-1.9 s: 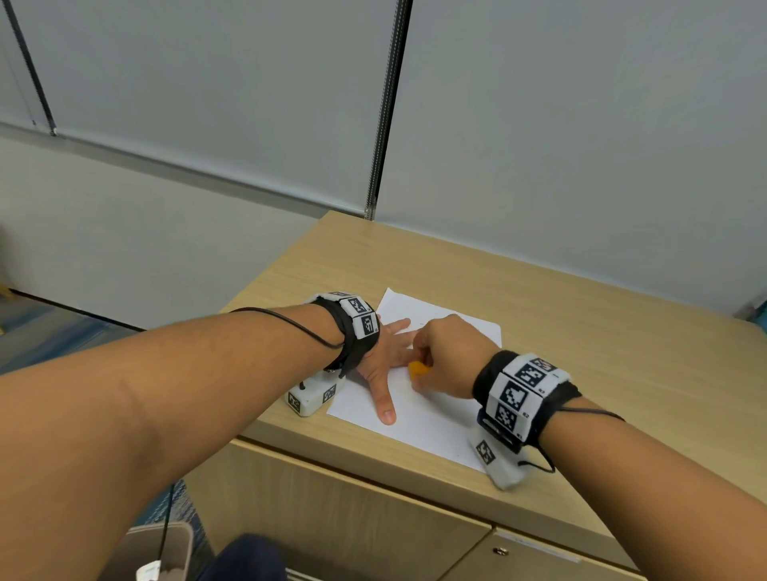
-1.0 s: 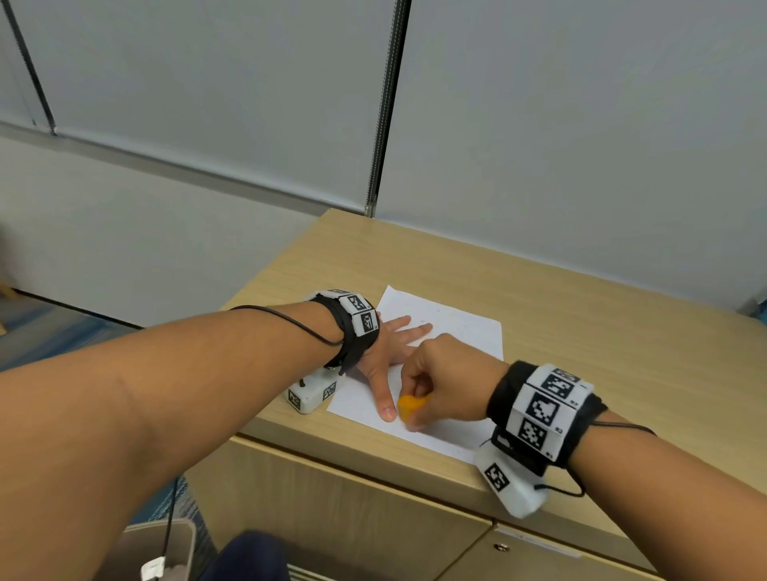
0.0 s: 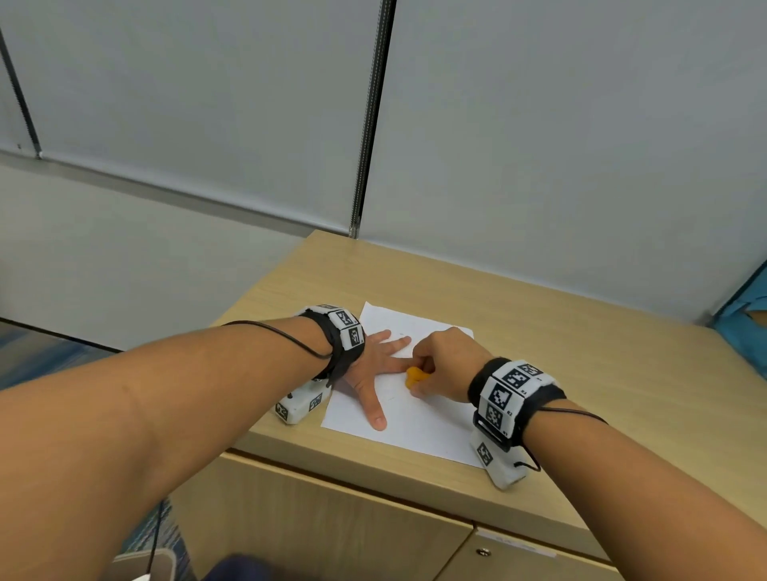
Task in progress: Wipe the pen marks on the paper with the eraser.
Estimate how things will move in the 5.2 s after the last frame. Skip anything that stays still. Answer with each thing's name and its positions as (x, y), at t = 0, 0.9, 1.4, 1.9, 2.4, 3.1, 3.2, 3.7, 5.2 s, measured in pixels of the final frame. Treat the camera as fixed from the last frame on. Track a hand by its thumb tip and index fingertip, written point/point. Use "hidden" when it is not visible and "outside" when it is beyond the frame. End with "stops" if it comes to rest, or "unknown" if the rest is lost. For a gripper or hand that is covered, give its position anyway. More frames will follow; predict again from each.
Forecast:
orange bone-shaped eraser: (417, 376) (394, 404) (390, 391) (387, 382) (388, 377) (377, 407) (386, 383) (380, 389) (371, 382)
left hand: (375, 426)/(421, 358) (356, 424)/(407, 364) (357, 423)/(402, 367) (357, 423)/(400, 368) (357, 424)/(398, 366) (359, 423)/(400, 375) (358, 425)/(398, 369) (357, 422)/(397, 370) (346, 418)/(384, 365)
right hand: (416, 381)/(429, 383) (391, 415)/(388, 403) (388, 403)/(391, 392) (381, 390)/(387, 383) (385, 381)/(393, 379) (374, 423)/(375, 408) (380, 390)/(386, 384) (376, 395)/(381, 391) (367, 394)/(370, 383)

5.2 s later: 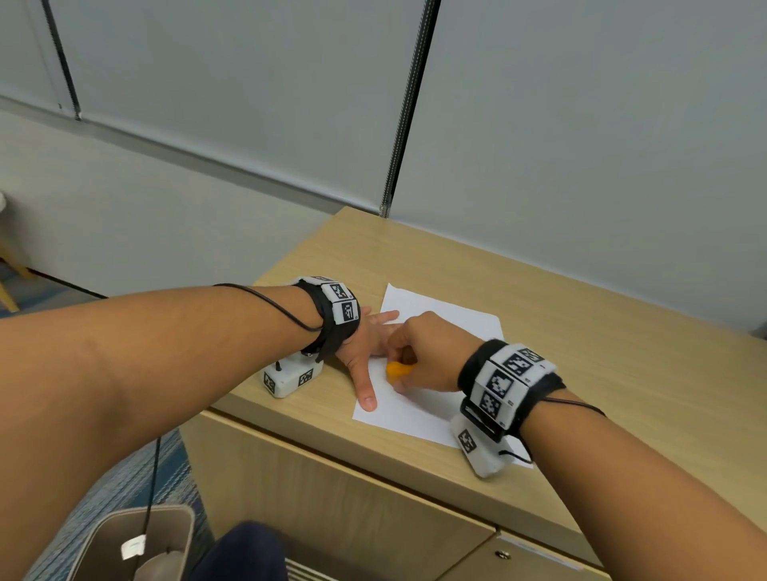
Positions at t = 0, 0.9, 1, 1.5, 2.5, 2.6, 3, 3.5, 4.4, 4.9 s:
orange bone-shaped eraser: (398, 370) (403, 379) (407, 386) (400, 360) (396, 359) (389, 379) (403, 364) (394, 380) (401, 382) (403, 387)
right hand: (393, 381)/(396, 371) (396, 391)/(401, 381) (402, 399)/(406, 386) (396, 362)/(409, 364) (391, 367)/(400, 363) (386, 391)/(393, 380) (401, 380)/(407, 369) (392, 395)/(397, 381) (396, 394)/(403, 382) (399, 403)/(404, 388)

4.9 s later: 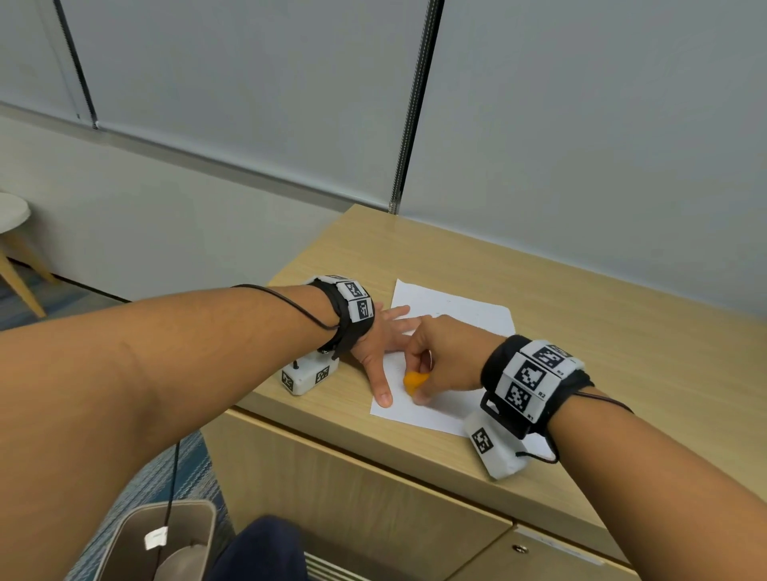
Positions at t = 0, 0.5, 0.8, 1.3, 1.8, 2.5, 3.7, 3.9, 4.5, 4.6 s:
white sheet of paper: (451, 363) (451, 363) (451, 363) (454, 368) (458, 379) (453, 382) (469, 386) (464, 389) (469, 384) (469, 384)
orange bone-shaped eraser: (416, 381) (477, 353) (500, 361) (506, 362) (521, 372) (519, 386) (519, 381) (520, 367) (498, 427) (502, 419)
left hand: (381, 402)/(427, 351) (380, 404)/(441, 338) (383, 405)/(442, 338) (402, 430)/(437, 349) (463, 425)/(452, 361) (463, 473)/(490, 394) (476, 423)/(484, 354) (476, 429)/(496, 359) (462, 450)/(503, 371) (462, 451)/(504, 370)
right hand: (412, 397)/(417, 383) (472, 359)/(476, 359) (498, 367)/(497, 371) (503, 368)/(501, 370) (519, 376)/(519, 377) (519, 387)/(519, 389) (521, 387)/(517, 388) (517, 376)/(519, 363) (490, 437)/(497, 429) (494, 433)/(500, 422)

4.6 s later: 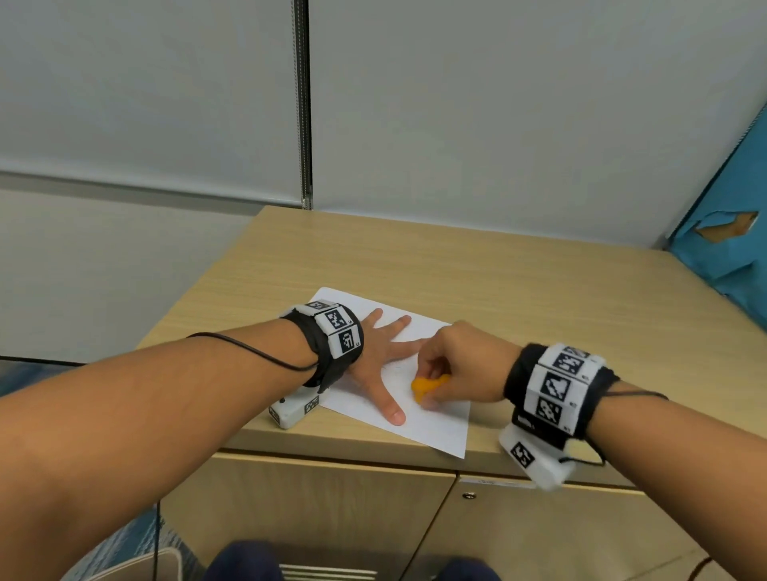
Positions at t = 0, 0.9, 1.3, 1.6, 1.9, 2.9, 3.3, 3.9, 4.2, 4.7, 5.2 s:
white sheet of paper: (382, 363) (382, 363) (382, 363) (382, 363) (382, 363) (382, 363) (382, 363) (382, 363) (382, 363) (383, 341) (375, 335)
orange bone-shaped eraser: (428, 385) (436, 411) (441, 400) (447, 359) (477, 365) (442, 350) (500, 339) (488, 344) (488, 343) (485, 344) (480, 345)
left hand: (398, 423)/(428, 339) (397, 423)/(429, 337) (398, 424)/(431, 337) (401, 424)/(430, 336) (406, 420)/(434, 335) (412, 424)/(443, 343) (413, 423)/(446, 339) (426, 401)/(415, 333) (493, 443)/(488, 366) (489, 454)/(482, 373) (451, 438)/(447, 363)
right hand: (423, 399)/(427, 387) (429, 427)/(436, 412) (438, 410)/(448, 401) (443, 374)/(448, 361) (471, 378)/(480, 367) (435, 361)/(447, 354) (488, 334)/(484, 333) (486, 342)/(465, 342) (489, 346)/(465, 341) (486, 339)/(467, 344) (482, 340)/(465, 344)

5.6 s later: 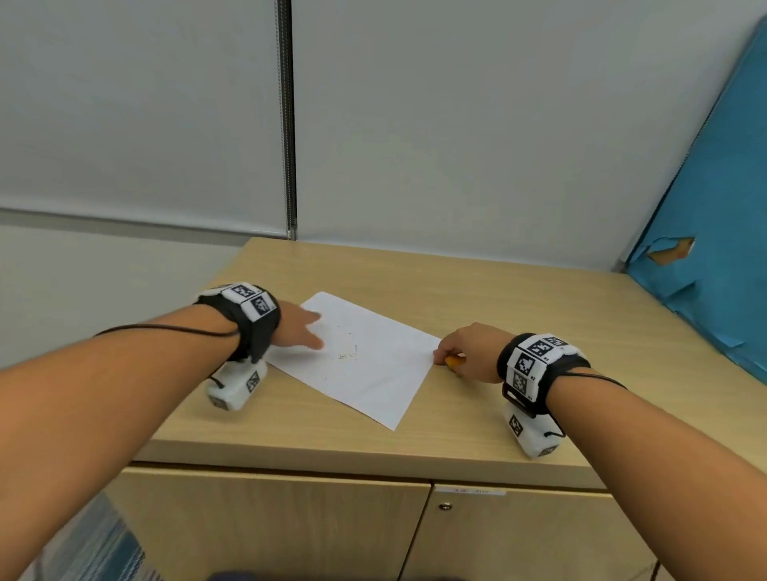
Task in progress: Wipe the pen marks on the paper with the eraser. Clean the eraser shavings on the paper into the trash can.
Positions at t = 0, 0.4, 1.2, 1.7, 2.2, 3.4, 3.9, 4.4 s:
white sheet of paper: (348, 352) (345, 376) (299, 413) (271, 418) (160, 457) outside outside outside
orange bone-shaped eraser: (454, 361) (484, 366) (494, 374) (494, 374) (494, 374) hidden hidden hidden
left hand: (326, 342)/(321, 308) (293, 376)/(299, 351) (241, 399)/(230, 370) (201, 404)/(189, 350) (61, 442)/(71, 404) outside outside unknown
right hand: (455, 359)/(438, 362) (482, 363)/(485, 347) (391, 405)/(408, 396) (368, 422)/(372, 382) (298, 419)/(296, 383) outside outside outside

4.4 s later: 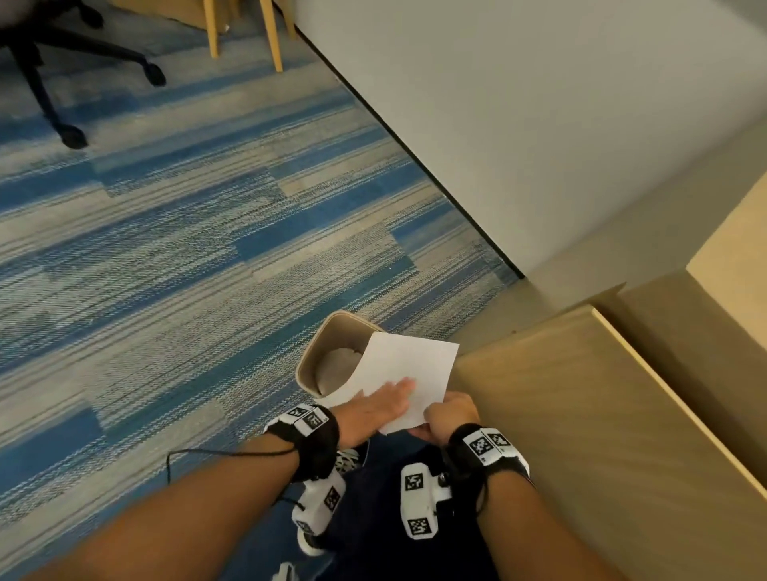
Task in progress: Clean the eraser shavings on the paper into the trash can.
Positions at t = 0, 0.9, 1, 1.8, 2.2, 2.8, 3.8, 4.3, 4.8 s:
white sheet of paper: (395, 379) (404, 388) (397, 395) (398, 399) (396, 402) (400, 399) (393, 396) (383, 382) (404, 379)
right hand: (426, 413)/(428, 405) (425, 414)/(424, 404) (423, 417)/(425, 406) (426, 422)/(414, 409) (428, 415)/(417, 408) (431, 416)/(417, 400) (433, 410)/(422, 392) (438, 410)/(425, 395) (443, 409)/(427, 393)

